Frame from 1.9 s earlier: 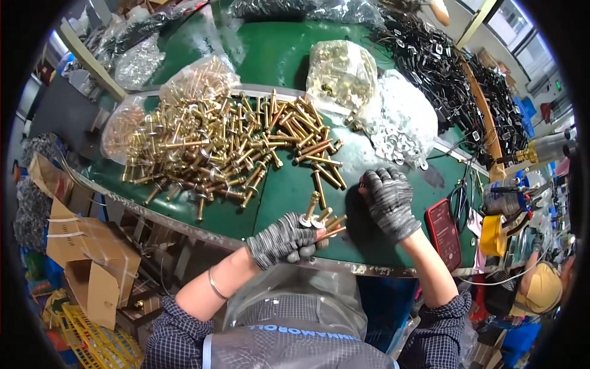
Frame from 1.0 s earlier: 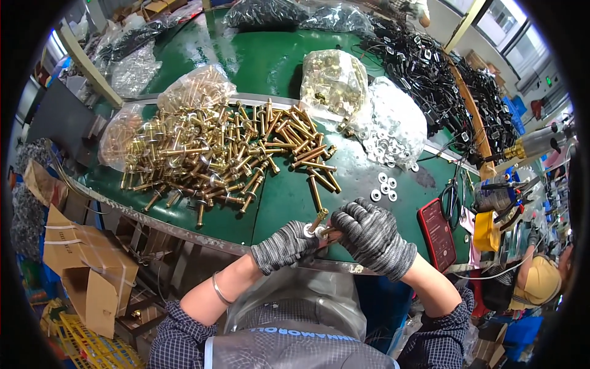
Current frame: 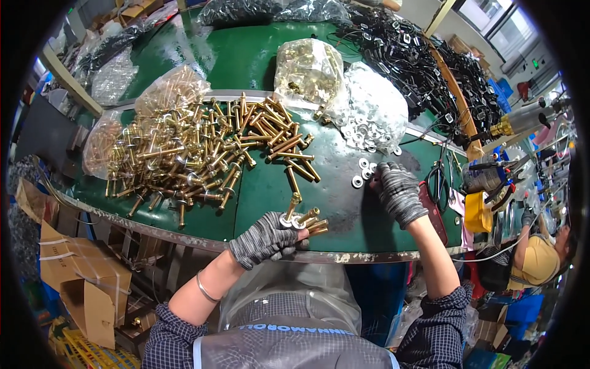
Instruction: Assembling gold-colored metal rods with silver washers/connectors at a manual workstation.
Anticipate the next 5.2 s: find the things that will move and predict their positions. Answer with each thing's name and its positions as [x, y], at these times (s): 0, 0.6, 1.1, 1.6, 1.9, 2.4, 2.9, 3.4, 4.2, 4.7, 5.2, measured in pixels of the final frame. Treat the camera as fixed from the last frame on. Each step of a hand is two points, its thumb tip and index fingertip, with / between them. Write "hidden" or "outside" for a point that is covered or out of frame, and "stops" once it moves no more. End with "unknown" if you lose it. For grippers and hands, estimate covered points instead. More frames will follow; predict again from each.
bunch of gold rods with washers: [302, 220] [295, 220] [297, 228] [291, 218] [291, 214] [299, 221] [302, 224] [292, 220] [297, 224] [297, 223] [288, 210]
left hand: [310, 229]/[307, 239] [304, 230]/[305, 230] [301, 240]/[304, 231] [301, 224]/[305, 229] [299, 221]/[306, 222] [309, 230]/[311, 225] [313, 235]/[316, 229] [300, 229]/[304, 226] [304, 235]/[308, 229] [305, 232]/[305, 236] [301, 219]/[306, 220]
right hand: [372, 182]/[378, 172] [309, 218]/[309, 215] [305, 221]/[302, 220] [328, 154]/[328, 147] [322, 192]/[320, 185] [318, 220]/[317, 210] [329, 221]/[334, 213] [332, 213]/[330, 204] [315, 227]/[319, 215] [329, 197]/[330, 185] [342, 164]/[345, 159]

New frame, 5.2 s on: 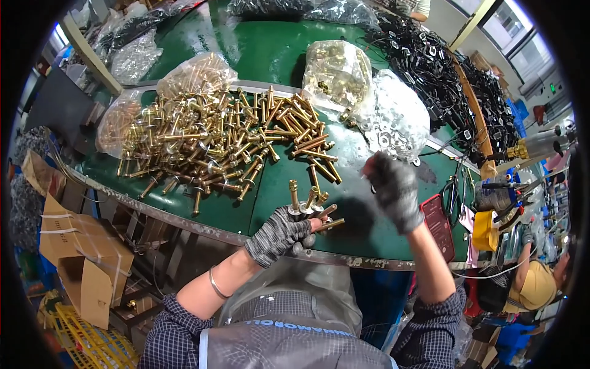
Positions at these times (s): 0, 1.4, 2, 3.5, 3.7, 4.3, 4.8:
left hand: [323, 219]/[326, 221] [328, 224]/[323, 238] [320, 220]/[320, 223] [312, 214]/[314, 212] [312, 213]/[317, 212] [316, 217]/[320, 220] [320, 218]/[322, 217]
right hand: [367, 169]/[371, 164] [347, 221]/[350, 210] [341, 212]/[350, 203] [359, 142]/[358, 134] [346, 206]/[345, 199] [343, 215]/[343, 208] [346, 223]/[353, 209]

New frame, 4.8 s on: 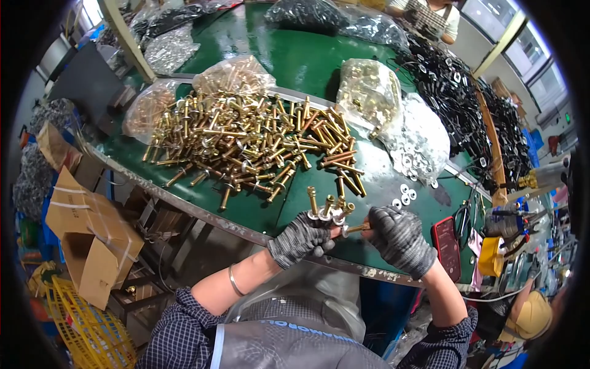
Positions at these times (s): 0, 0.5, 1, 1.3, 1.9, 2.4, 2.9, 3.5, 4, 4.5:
bunch of gold rods with washers: [330, 214] [330, 218] [202, 107] hidden hidden hidden hidden hidden hidden hidden
bunch of gold rods: hidden hidden hidden hidden hidden [310, 202] [310, 209] [313, 204] [336, 234] [337, 242]
left hand: [339, 227]/[341, 227] [338, 230]/[341, 227] [189, 119]/[216, 113] [192, 121]/[196, 95] [324, 201]/[331, 191] [326, 206]/[337, 211] [326, 219]/[328, 221] [321, 211]/[327, 214] [343, 246]/[344, 246] [348, 256]/[350, 247]
right hand: [363, 234]/[371, 221] [362, 233]/[372, 224] [366, 206]/[372, 201] [347, 189]/[355, 181] [332, 220]/[335, 211] [342, 211]/[350, 202] [344, 210]/[340, 192] [358, 200]/[358, 189] [351, 232]/[351, 226] [332, 227]/[337, 212]

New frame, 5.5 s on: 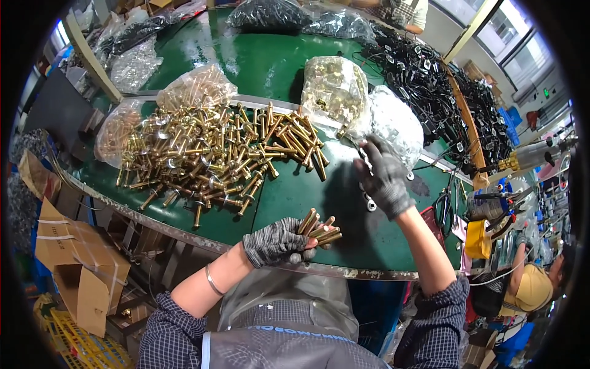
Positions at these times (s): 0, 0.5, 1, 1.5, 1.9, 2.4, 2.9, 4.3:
bunch of gold rods: [318, 232] [321, 233] [326, 230] [327, 235] [328, 248] [325, 246] [327, 243] [330, 252]
silver washer: hidden hidden hidden hidden [326, 231] [312, 238] [314, 232] [320, 245]
left hand: [320, 242]/[329, 242] [322, 243]/[331, 240] [324, 240]/[336, 235] [323, 242]/[334, 237] [325, 256]/[337, 244] [321, 258]/[330, 251] [326, 251]/[333, 244] [331, 260]/[328, 252]
right hand: [351, 164]/[362, 139] [323, 103]/[328, 91] [342, 152]/[340, 135] [363, 191]/[364, 180] [326, 225]/[319, 223] [343, 194]/[340, 190] [343, 218]/[343, 210] [340, 239]/[339, 223]

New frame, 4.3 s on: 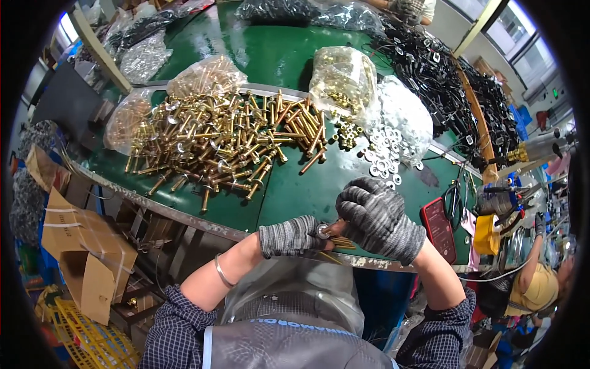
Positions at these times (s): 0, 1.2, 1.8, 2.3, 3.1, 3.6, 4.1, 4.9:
bunch of gold rods: [333, 238] [331, 222] [330, 225] [330, 227] [324, 219] stops
silver washer: [323, 231] [318, 220] [317, 220] [318, 225] [310, 215] stops
left hand: [334, 246]/[332, 239] [334, 229]/[337, 223] [335, 231]/[333, 232] [327, 243]/[337, 227] [333, 222]/[325, 233] [332, 218]/[326, 228] stops
right hand: [343, 224]/[342, 207] [376, 155]/[377, 146] [344, 210]/[347, 201] [344, 221]/[351, 208] [364, 191]/[362, 184] [350, 205]/[347, 196] [341, 215]/[337, 193] [358, 166]/[359, 157]

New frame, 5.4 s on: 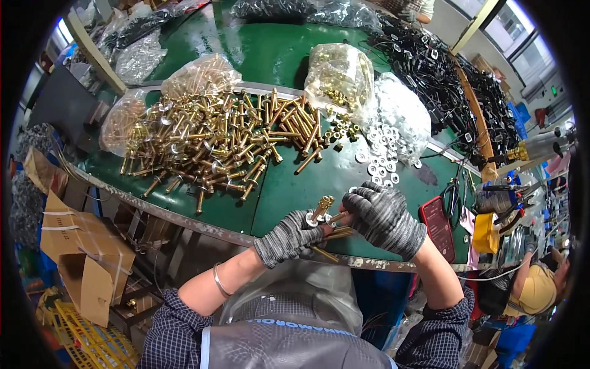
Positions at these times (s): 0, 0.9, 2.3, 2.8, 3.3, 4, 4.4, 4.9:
bunch of gold rods: [325, 222] [323, 218] [320, 216] [319, 218] [316, 217] [309, 209] stops
silver washer: [312, 220] [308, 216] [303, 213] [302, 212] [301, 213] [292, 209] stops
small gold nut: hidden hidden hidden hidden hidden [366, 193] [360, 198] [351, 204]
left hand: [332, 228]/[326, 235] [332, 228]/[328, 232] [328, 226]/[325, 229] [324, 231]/[320, 235] [325, 227]/[322, 231] [323, 218]/[321, 218] stops
right hand: [346, 219]/[349, 210] [357, 197]/[358, 187] [351, 216]/[350, 204] [347, 226]/[349, 217] [345, 208]/[355, 197] [341, 208]/[338, 199] [368, 193]/[364, 178] [346, 211]/[343, 200]

